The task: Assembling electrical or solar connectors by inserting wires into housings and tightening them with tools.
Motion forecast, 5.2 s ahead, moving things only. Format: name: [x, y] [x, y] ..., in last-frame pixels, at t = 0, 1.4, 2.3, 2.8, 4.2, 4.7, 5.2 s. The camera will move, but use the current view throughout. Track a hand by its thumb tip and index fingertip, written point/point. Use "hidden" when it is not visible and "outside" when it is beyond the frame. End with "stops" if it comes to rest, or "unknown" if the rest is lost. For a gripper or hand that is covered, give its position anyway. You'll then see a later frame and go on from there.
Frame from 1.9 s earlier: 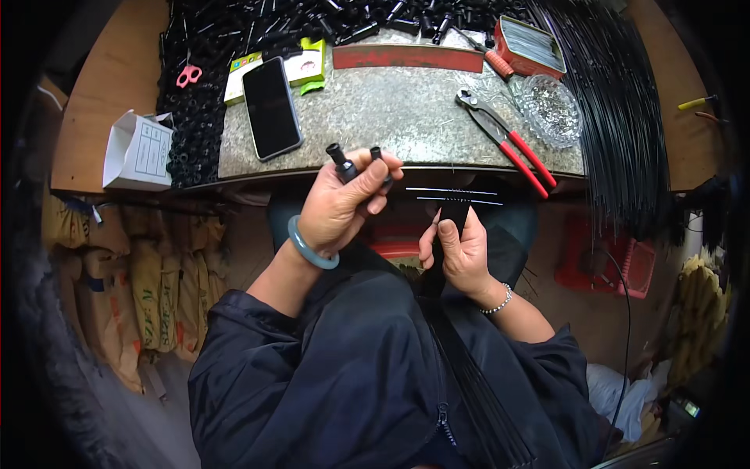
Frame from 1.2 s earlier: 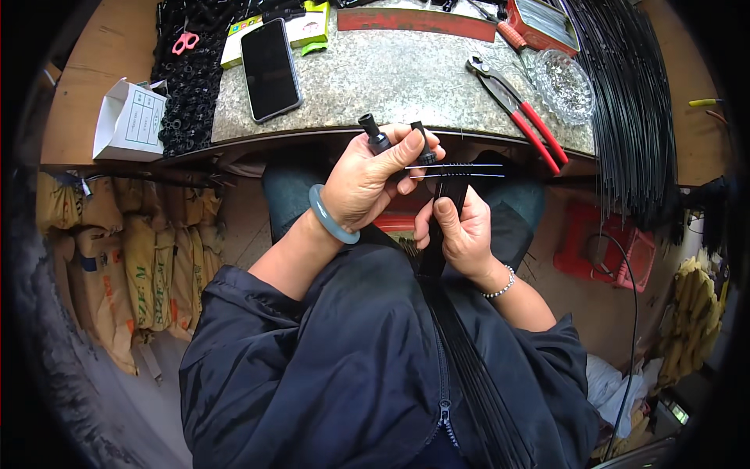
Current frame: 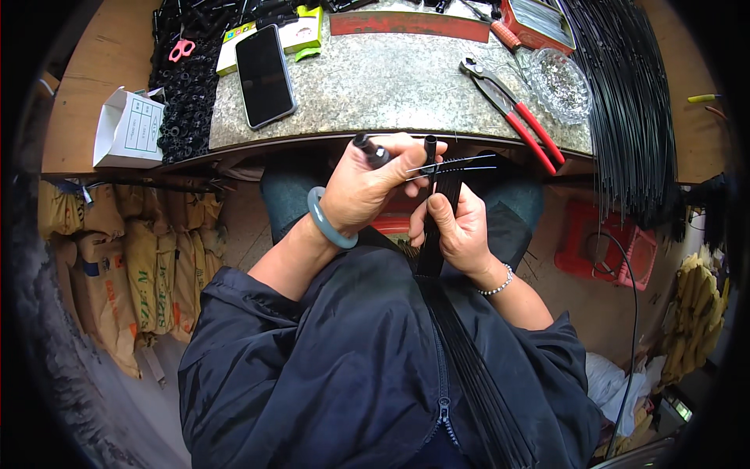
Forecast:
long black plastic umbrella runner: [373, 151] [372, 162] [372, 161] [356, 185] [420, 118] [425, 127] [441, 135]
short black plastic umbrella notch piece: [430, 154] [423, 162] [423, 166] [431, 155] [424, 190] [427, 194] hidden
left hand: [416, 155]/[436, 148] [417, 181]/[422, 171] [413, 181]/[414, 176] [412, 189]/[397, 137] [424, 139]/[439, 139] [427, 157]/[439, 143] [435, 191]/[442, 144]
right hand: [435, 199]/[416, 188] [445, 191]/[403, 178] [449, 184]/[403, 227] [450, 178]/[418, 225] [447, 180]/[414, 224] [451, 179]/[418, 226] [459, 189]/[422, 228]

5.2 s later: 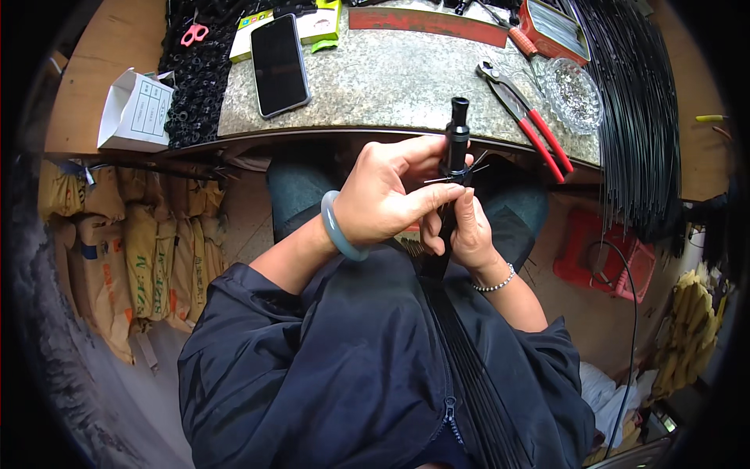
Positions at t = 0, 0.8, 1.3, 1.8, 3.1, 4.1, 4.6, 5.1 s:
bundle of black umbrella ribs with tie wires: [436, 298] [464, 250] [443, 164] [401, 133] [393, 131] [395, 124] [389, 121] [388, 120]
long black plastic umbrella runner: [458, 134] [486, 159] [464, 68] [456, 90] [430, 90] [433, 85] [415, 89] [411, 91]
left hand: [449, 189]/[458, 144] [454, 182]/[474, 177] [410, 138]/[421, 75] [445, 139]/[438, 102] [423, 130]/[422, 95] [433, 132]/[421, 99] [426, 138]/[422, 100] [418, 146]/[423, 105]
right hand: [472, 188]/[432, 225] [481, 206]/[432, 228] [464, 140]/[423, 164] [449, 164]/[440, 154] [429, 149]/[421, 135] [433, 140]/[424, 133] [424, 151]/[423, 141] [430, 160]/[433, 147]

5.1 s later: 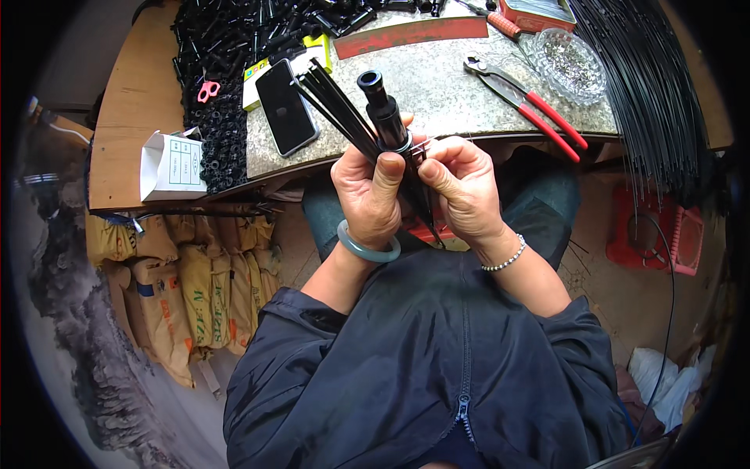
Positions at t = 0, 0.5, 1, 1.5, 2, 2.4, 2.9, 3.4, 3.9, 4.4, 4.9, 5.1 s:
left hand: [394, 163]/[400, 122] [396, 165]/[400, 126] [393, 164]/[399, 123] [390, 174]/[404, 129] [381, 168]/[399, 123] [381, 166]/[395, 122] [385, 168]/[396, 119] [376, 171]/[395, 125] [376, 170]/[397, 122] [382, 167]/[391, 120] [373, 165]/[392, 114] [370, 168]/[390, 118]
right hand: [421, 171]/[422, 158] [424, 154]/[421, 153] [419, 166]/[414, 151] [422, 161]/[416, 156] [415, 169]/[412, 163] [403, 175]/[411, 166] [413, 172]/[414, 162] [415, 169]/[400, 144] [415, 167]/[408, 151] [407, 169]/[408, 161] [415, 171]/[414, 159] [414, 166]/[406, 150]

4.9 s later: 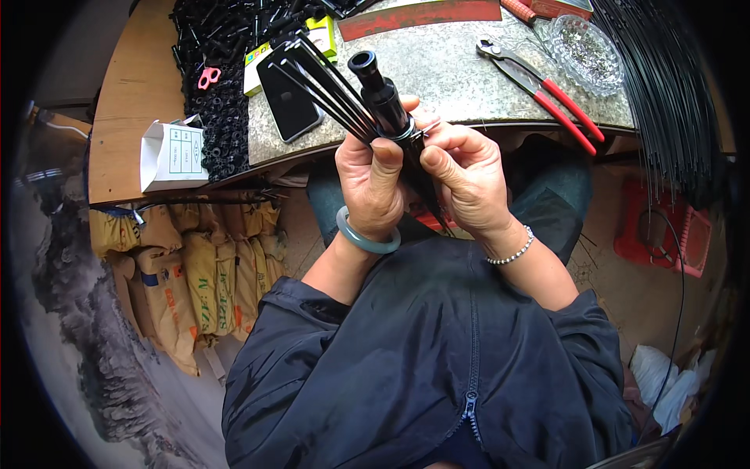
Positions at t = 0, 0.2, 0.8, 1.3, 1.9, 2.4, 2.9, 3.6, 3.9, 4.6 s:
bundle of black umbrella ribs with tie wires: [367, 129] [369, 133] [364, 121] [318, 116] [324, 131] [279, 141] [268, 122] [285, 121] [285, 136] [293, 126]
long black plastic umbrella runner: [381, 97] [384, 101] [380, 93] [322, 105] [350, 117] [296, 126] [282, 109] [301, 102] [307, 122] [313, 112]
short black plastic umbrella notch piece: hidden hidden hidden hidden hidden [394, 198] [378, 196] hidden hidden hidden
red-handled pincer pliers: [539, 91] [539, 91] [539, 91] [539, 91] [539, 91] [539, 91] [532, 83] [457, 154] [445, 208] [447, 198]
left hand: [381, 154]/[402, 98] [378, 157]/[400, 103] [356, 144]/[406, 98] [423, 123]/[425, 103] [411, 119]/[414, 90] [379, 120]/[381, 87] [351, 102]/[359, 74] [374, 119]/[369, 78] [378, 122]/[377, 83] [387, 132]/[393, 96]
right hand: [426, 160]/[425, 147] [425, 155]/[417, 137] [411, 158]/[410, 134] [395, 201]/[405, 165] [404, 160]/[412, 154] [471, 132]/[481, 132] [551, 143]/[558, 124] [515, 205]/[540, 185] [497, 306]/[477, 238] [490, 268]/[465, 189]

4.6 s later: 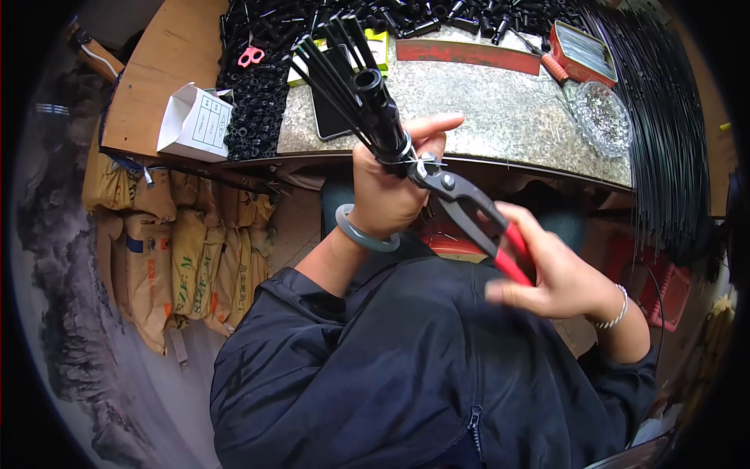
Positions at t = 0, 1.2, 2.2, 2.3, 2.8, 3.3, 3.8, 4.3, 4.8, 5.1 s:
bundle of black umbrella ribs with tie wires: [360, 124] [391, 119] [380, 120] [375, 121] [386, 121] [385, 136] [392, 141] [393, 135] [378, 120] [387, 125]
long black plastic umbrella runner: [382, 117] [413, 111] [402, 107] [397, 102] [410, 103] [414, 125] [420, 134] [419, 128] [395, 128] [415, 126]
red-handled pincer pliers: [478, 219] [551, 112] [533, 137] [525, 162] [519, 172] [499, 206] [496, 243] [495, 205] [564, 132] [592, 101]
left hand: [443, 152]/[456, 123] [465, 141]/[476, 114] [453, 136]/[464, 130] [442, 126]/[451, 118] [446, 134]/[460, 124] [458, 149]/[471, 142] [468, 155]/[481, 134] [466, 151]/[479, 133] [456, 146]/[470, 132] [468, 145]/[482, 127]
right hand: [503, 284]/[494, 214] [463, 185]/[486, 139] [525, 196]/[536, 172] [548, 203]/[557, 181] [553, 205]/[572, 197] [512, 267]/[523, 219] [519, 313]/[497, 275] [521, 252]/[502, 207] [567, 164]/[574, 168] [609, 125]/[620, 127]

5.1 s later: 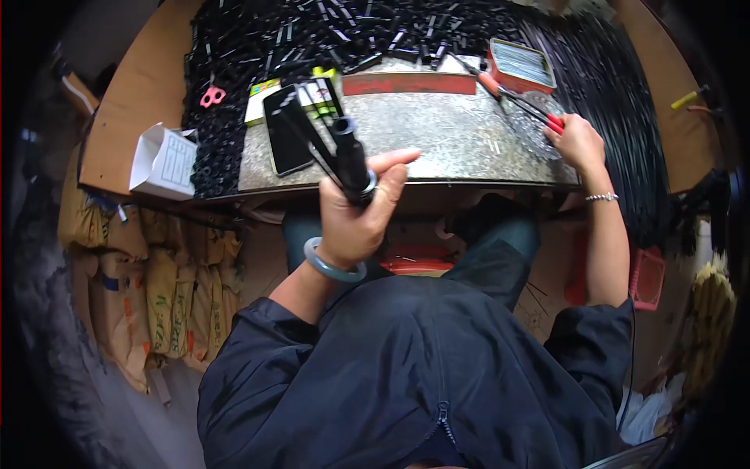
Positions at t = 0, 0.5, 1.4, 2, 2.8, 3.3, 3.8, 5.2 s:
bundle of black umbrella ribs with tie wires: [328, 162] [350, 163] [349, 180] [339, 174] [324, 156] [335, 159] [322, 157] [456, 243]
long black plastic umbrella runner: [353, 159] [373, 158] [372, 177] [362, 170] [335, 137] [355, 144] [338, 142] hidden
red-handled pincer pliers: [531, 110] [543, 104] [442, 292] [382, 306] [428, 215] [433, 217] [422, 215] [477, 153]
left hand: [400, 171]/[412, 154] [414, 171]/[424, 156] [420, 195]/[432, 182] [419, 204]/[424, 168] [383, 156]/[395, 136] [390, 164]/[401, 145] [389, 157]/[404, 144] [449, 241]/[456, 202]
right hand: [550, 130]/[562, 130] [553, 124]/[553, 120] [432, 200]/[439, 187] [388, 224]/[394, 198] [460, 253]/[441, 221] [466, 257]/[459, 251] [451, 256]/[464, 255] [428, 238]/[434, 246]

